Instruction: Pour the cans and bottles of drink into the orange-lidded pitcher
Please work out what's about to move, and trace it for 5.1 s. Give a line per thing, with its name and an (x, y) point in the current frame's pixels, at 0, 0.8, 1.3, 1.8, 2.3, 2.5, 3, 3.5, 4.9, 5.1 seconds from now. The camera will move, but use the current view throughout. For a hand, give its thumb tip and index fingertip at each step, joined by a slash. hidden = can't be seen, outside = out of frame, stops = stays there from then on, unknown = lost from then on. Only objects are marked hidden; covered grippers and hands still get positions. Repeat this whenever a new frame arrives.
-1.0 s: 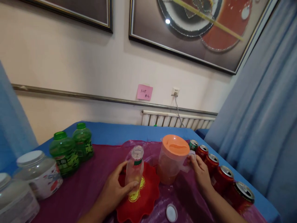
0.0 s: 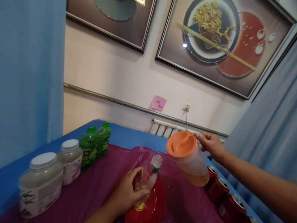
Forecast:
left hand: (145, 192)/(144, 169) (144, 195)/(145, 170) (144, 196)/(145, 172) (143, 195)/(145, 172) (143, 196)/(144, 171) stops
right hand: (194, 133)/(203, 144) (187, 135)/(201, 140) (186, 135)/(200, 140) (184, 136)/(199, 140) (185, 137)/(199, 141) (185, 136)/(200, 141) (187, 135)/(201, 140) stops

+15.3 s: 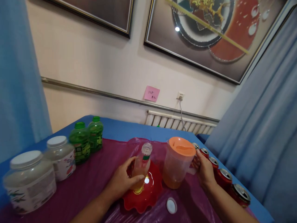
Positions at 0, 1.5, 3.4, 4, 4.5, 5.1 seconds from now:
small clear bottle with green and red label: (141, 168) (142, 169) hidden (144, 176) stops
white bottle cap: (172, 206) (168, 200) (159, 163) (160, 163) (162, 165) (165, 164)

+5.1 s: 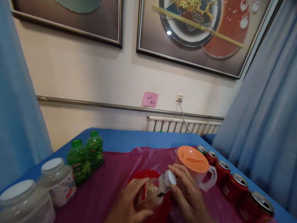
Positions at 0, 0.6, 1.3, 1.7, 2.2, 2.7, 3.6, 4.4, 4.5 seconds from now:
white bottle cap: (171, 178) (168, 182) (168, 184) (168, 184) (169, 184) (169, 185) (170, 183) (169, 182) (168, 180)
right hand: (173, 187)/(170, 170) (171, 190)/(165, 172) (172, 191)/(165, 174) (172, 191)/(164, 175) (172, 191)/(164, 175) (169, 191)/(167, 177) (161, 190)/(170, 179) (169, 197)/(171, 167) (173, 191)/(172, 165)

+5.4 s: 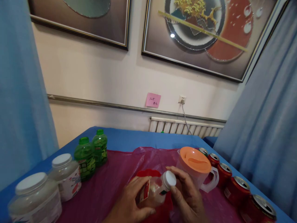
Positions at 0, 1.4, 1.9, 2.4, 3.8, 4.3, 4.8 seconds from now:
small clear bottle with green and red label: (154, 193) (227, 165) (197, 144) (199, 147) stops
white bottle cap: (170, 179) (238, 143) (202, 132) (203, 138) stops
white-capped clear jar with leaf label: (35, 200) (35, 200) (35, 200) (35, 200) (35, 200) (24, 216) (149, 173)
right hand: (173, 187)/(171, 171) (229, 148)/(231, 152) (196, 134)/(201, 136) (214, 141)/(214, 141) unknown

